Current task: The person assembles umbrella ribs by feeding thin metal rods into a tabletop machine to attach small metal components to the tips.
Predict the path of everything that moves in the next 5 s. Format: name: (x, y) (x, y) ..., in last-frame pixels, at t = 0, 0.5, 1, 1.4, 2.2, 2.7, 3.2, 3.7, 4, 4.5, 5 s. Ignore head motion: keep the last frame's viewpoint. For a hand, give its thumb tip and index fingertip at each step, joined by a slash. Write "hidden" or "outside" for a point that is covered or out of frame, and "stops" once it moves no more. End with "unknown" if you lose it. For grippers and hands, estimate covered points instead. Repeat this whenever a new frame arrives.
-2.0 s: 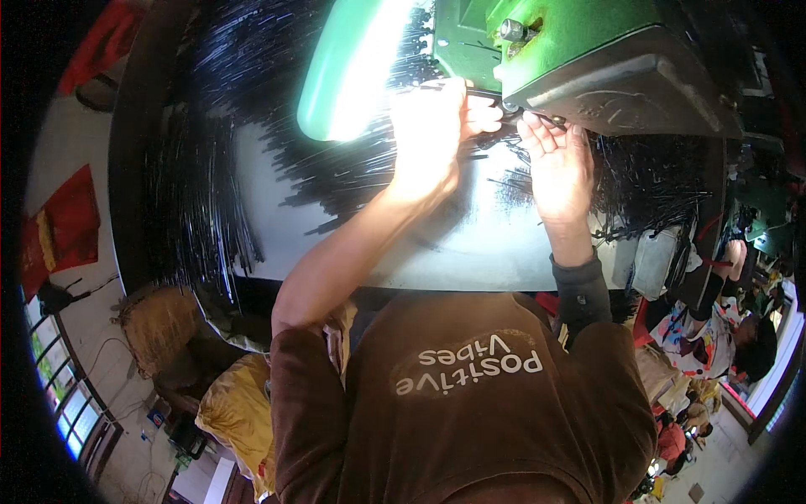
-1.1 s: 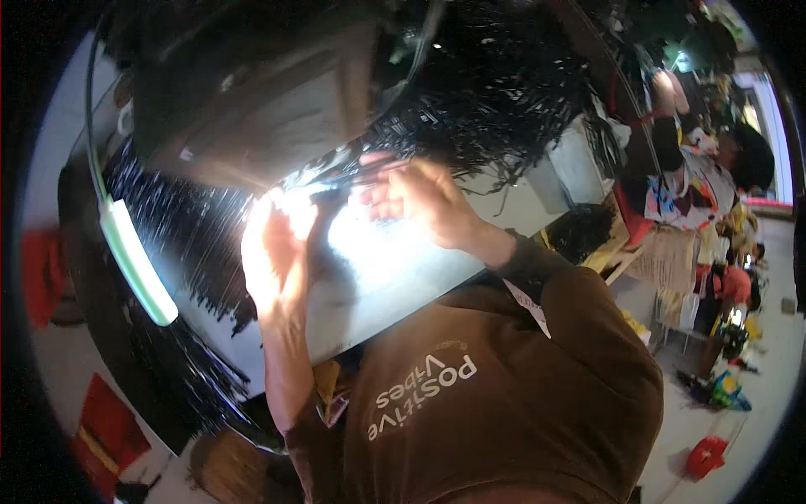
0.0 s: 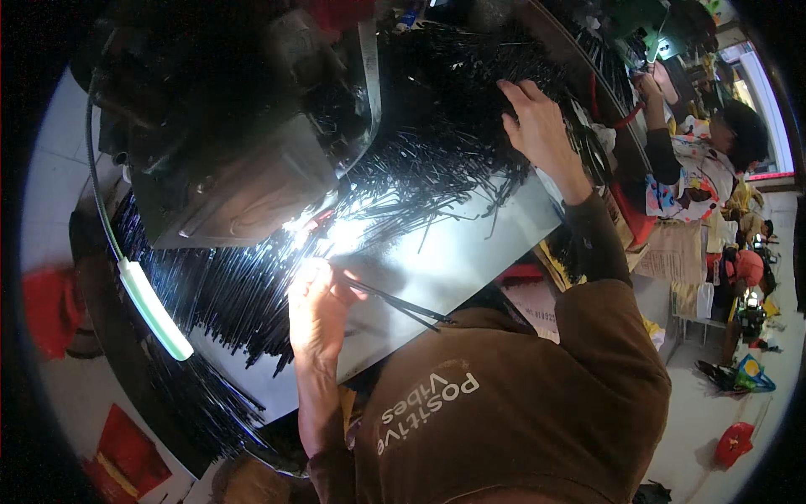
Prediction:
black folding umbrella rib: (384, 297) (367, 303) (364, 315) (361, 316) (342, 299) (331, 288) (331, 288) (336, 288) (336, 290) (334, 285) (351, 278)
long thin black rod: hidden hidden hidden hidden (430, 262) (410, 280) (389, 260) (387, 253) (385, 248) (373, 263) (362, 277)
left hand: (326, 268)/(331, 265) (307, 276)/(313, 267) (304, 280)/(313, 275) (314, 284)/(313, 276) (296, 274)/(304, 278) (319, 242)/(318, 244) (317, 238)/(298, 221) (319, 224)/(318, 234) (318, 219)/(323, 235) (320, 223)/(321, 233) (326, 215)/(324, 227)
right hand: (512, 114)/(505, 82) (520, 113)/(523, 91) (481, 170)/(475, 161) (484, 172)/(485, 166) (359, 323)/(355, 314) (337, 236)/(339, 240) (324, 219)/(328, 223) (327, 207)/(324, 210) (328, 204)/(328, 212) (339, 235)/(352, 253) (347, 269)/(362, 290)

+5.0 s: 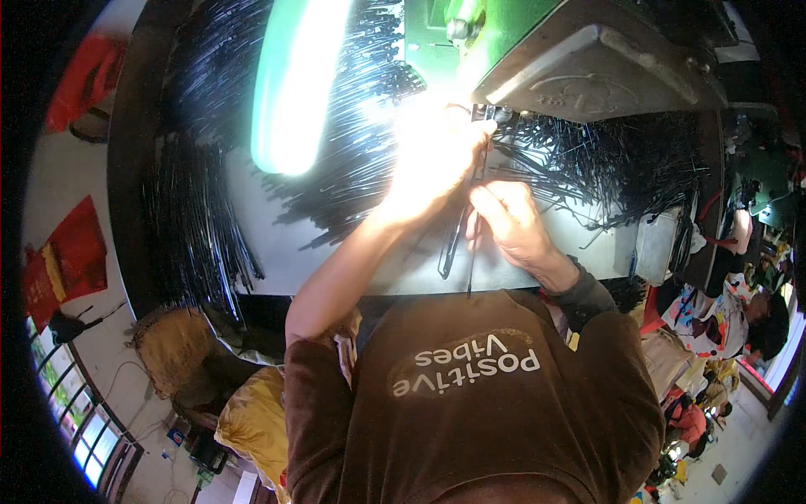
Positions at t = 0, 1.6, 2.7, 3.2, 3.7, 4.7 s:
short black metal rod: hidden (516, 209) (500, 213) (498, 225) (496, 221) (499, 214)
left hand: (482, 129)/(472, 137) (352, 217)/(351, 207) (390, 245)/(380, 239) (392, 243)/(388, 239) (404, 237)/(398, 227) (415, 247)/(415, 243)
right hand: (469, 191)/(465, 219) (540, 208)/(543, 206) (510, 213)/(512, 199) (506, 230)/(510, 227) (499, 228)/(501, 220) (503, 221)/(505, 216)

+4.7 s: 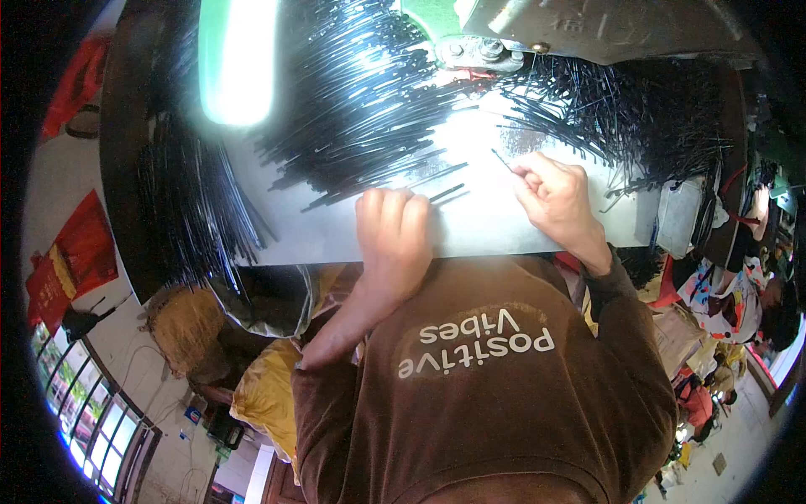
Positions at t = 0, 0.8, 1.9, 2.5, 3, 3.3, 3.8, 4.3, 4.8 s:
short black metal rod: (514, 171) (510, 111) (509, 81) hidden hidden hidden hidden hidden hidden
black folding umbrella rib: (416, 205) (457, 79) (471, 49) (422, 48) (383, 50) (416, 59) (444, 57) (447, 56) (459, 55)
short black metal rod: hidden hidden hidden hidden (524, 165) (539, 204) (512, 115) stops
left hand: (423, 206)/(423, 201) (448, 91)/(462, 68) (460, 74)/(480, 53) (464, 106)/(475, 77) (388, 58)/(387, 47) (417, 80)/(436, 54) (445, 82)/(450, 57) (447, 80)/(451, 54) (455, 76)/(460, 55)
right hand: (518, 178)/(520, 173) (496, 108)/(504, 106) (507, 80)/(504, 77) (504, 85)/(486, 88) (537, 161)/(539, 139) (551, 197)/(546, 186) (490, 118)/(487, 109) (489, 115)/(484, 105) (497, 114)/(490, 105)

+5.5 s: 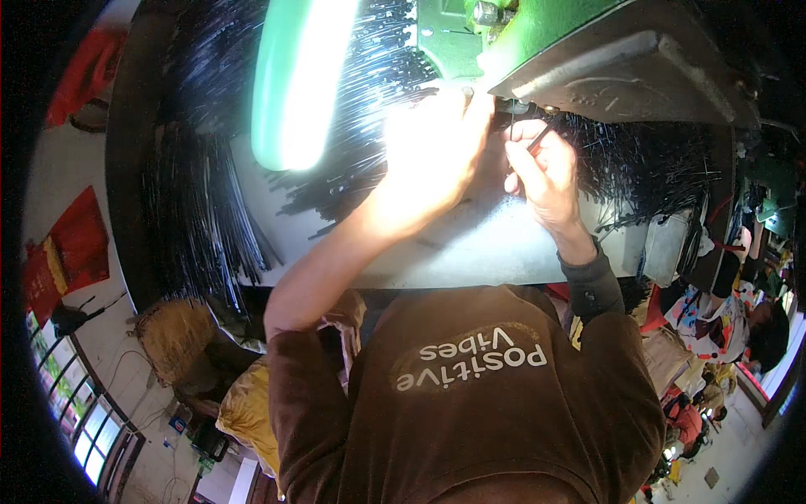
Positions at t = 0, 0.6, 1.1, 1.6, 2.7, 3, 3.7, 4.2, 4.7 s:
black folding umbrella rib: (485, 100) (461, 134) (470, 140) (499, 104) (514, 100) (508, 130) (488, 210) (469, 182) (457, 199)
short black metal rod: (531, 146) (493, 150) (495, 140) hidden hidden hidden hidden hidden hidden
left hand: (474, 120)/(483, 104) (445, 156)/(446, 164) (450, 172)/(427, 178) (451, 86)/(460, 79) (468, 81)/(474, 84) (448, 76)/(447, 80) (490, 142)/(490, 143) (495, 127)/(495, 131) (489, 127)/(486, 101)
right hand: (512, 146)/(506, 139) (524, 133)/(498, 134) (508, 138)/(492, 126) (591, 115)/(564, 104) (587, 119)/(561, 115) (584, 161)/(561, 155) (635, 163)/(637, 152) (524, 155)/(527, 145) (508, 123)/(504, 124)

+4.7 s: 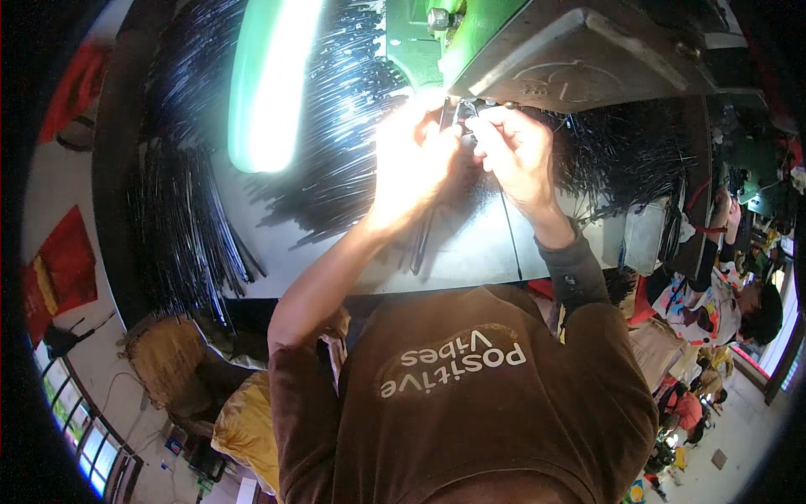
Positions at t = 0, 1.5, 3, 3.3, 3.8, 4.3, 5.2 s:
black folding umbrella rib: (431, 202) (435, 200) (450, 183) hidden hidden hidden hidden
long thin black rod: (504, 204) (511, 194) (457, 189) hidden hidden hidden hidden
short black metal rod: hidden hidden hidden (490, 171) (492, 154) (477, 151) (472, 142)
black folding umbrella rib: (409, 215) (409, 215) (409, 215) (409, 215) (402, 219) (430, 122) (430, 124)
left hand: (458, 129)/(454, 105) (471, 115)/(461, 112) (478, 101)/(475, 106) (279, 116)/(266, 103) (417, 225)/(419, 216) (433, 133)/(433, 115) (438, 126)/(431, 118)
right hand: (476, 125)/(473, 126) (488, 110)/(475, 117) (458, 179)/(444, 206) (483, 184)/(484, 170) (495, 158)/(486, 147) (468, 155)/(461, 140) (456, 162)/(454, 163)

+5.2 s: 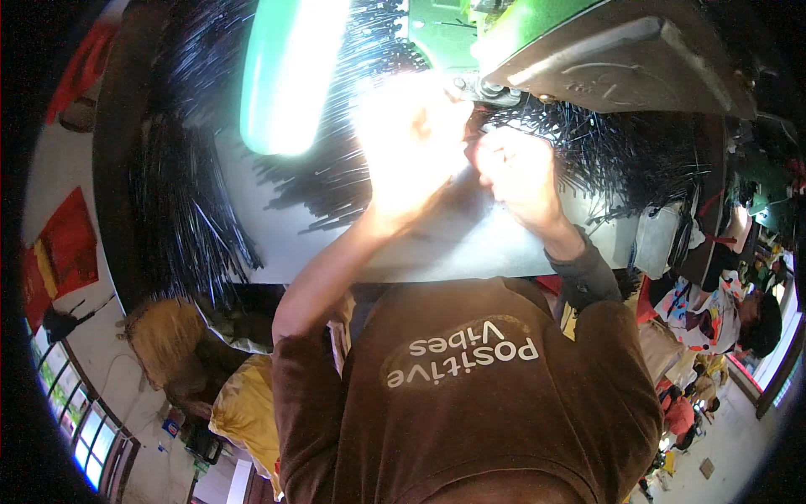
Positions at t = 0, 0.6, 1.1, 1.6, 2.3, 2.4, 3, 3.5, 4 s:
short black metal rod: (495, 133) (492, 126) (492, 126) (497, 128) (510, 123) (511, 125) (510, 124) hidden hidden
black folding umbrella rib: (454, 111) (454, 112) (464, 109) (472, 99) (479, 86) (481, 86) (482, 87) hidden hidden
left hand: (462, 114)/(455, 106) (436, 131)/(460, 105) (441, 132)/(467, 107) (449, 124)/(473, 100) (463, 109)/(478, 94) (462, 109)/(477, 93) (469, 108)/(480, 92) (475, 156)/(491, 131) (362, 103)/(361, 91)
right hand: (478, 152)/(475, 153) (488, 128)/(488, 120) (486, 121)/(489, 119) (493, 116)/(493, 114) (500, 102)/(496, 104) (501, 102)/(497, 104) (511, 98)/(504, 102) (505, 106)/(489, 103) (529, 182)/(531, 171)

